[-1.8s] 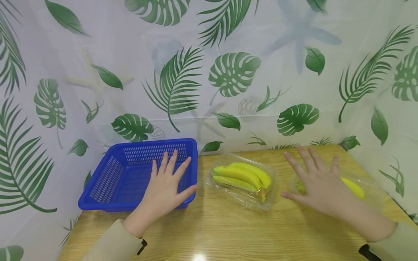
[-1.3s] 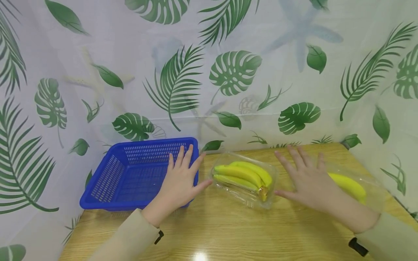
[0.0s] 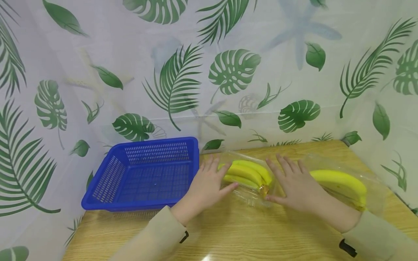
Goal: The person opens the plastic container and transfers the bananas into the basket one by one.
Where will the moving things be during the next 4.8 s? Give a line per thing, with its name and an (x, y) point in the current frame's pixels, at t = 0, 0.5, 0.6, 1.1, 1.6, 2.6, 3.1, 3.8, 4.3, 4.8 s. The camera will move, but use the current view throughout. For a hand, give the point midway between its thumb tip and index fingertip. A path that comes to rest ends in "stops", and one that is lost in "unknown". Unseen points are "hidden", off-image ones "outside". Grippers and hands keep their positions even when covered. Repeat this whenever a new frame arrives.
clear plastic clamshell container of bananas: (242, 178) (242, 179) (242, 179) (242, 179) (243, 180) (243, 185) (243, 187) (243, 192) stops
left hand: (239, 169) (237, 171) (236, 171) (233, 173) (233, 180) (234, 195) unknown
right hand: (267, 174) (265, 178) (265, 178) (264, 178) (266, 178) (270, 180) (270, 182) (271, 186) (272, 188) (272, 191)

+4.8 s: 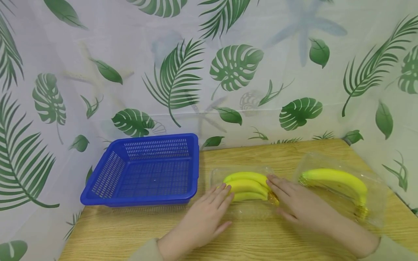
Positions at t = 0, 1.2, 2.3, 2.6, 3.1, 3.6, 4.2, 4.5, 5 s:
left hand: (237, 201) (236, 196) (235, 194) (233, 192) (234, 193) (234, 193) (233, 194) (233, 194) (230, 190)

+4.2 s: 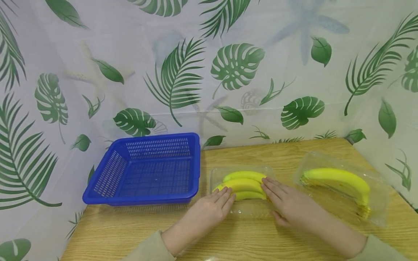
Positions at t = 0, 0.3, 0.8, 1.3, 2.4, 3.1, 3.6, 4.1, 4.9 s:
left hand: (234, 193) (234, 193) (231, 190) (230, 191) (232, 191) (225, 190) stops

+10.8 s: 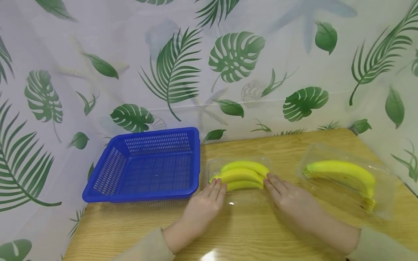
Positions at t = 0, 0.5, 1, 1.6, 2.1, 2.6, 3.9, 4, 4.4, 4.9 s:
left hand: (226, 183) (226, 183) (228, 186) (227, 185) (227, 183) (227, 176) (222, 156) (222, 155) (221, 151) (219, 144)
right hand: (271, 181) (270, 183) (271, 181) (270, 180) (272, 177) (271, 170) (272, 154) (272, 153) (272, 149) (272, 142)

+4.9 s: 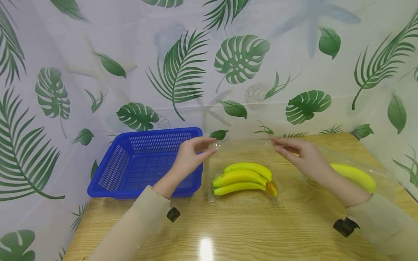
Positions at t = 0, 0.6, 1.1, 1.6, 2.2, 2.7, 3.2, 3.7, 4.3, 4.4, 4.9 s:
left hand: (222, 144) (221, 140) (220, 137) (219, 136) (217, 135) (211, 134) (207, 136) (207, 140) (218, 147) (221, 149) (237, 157)
right hand: (274, 143) (275, 138) (275, 136) (275, 134) stops

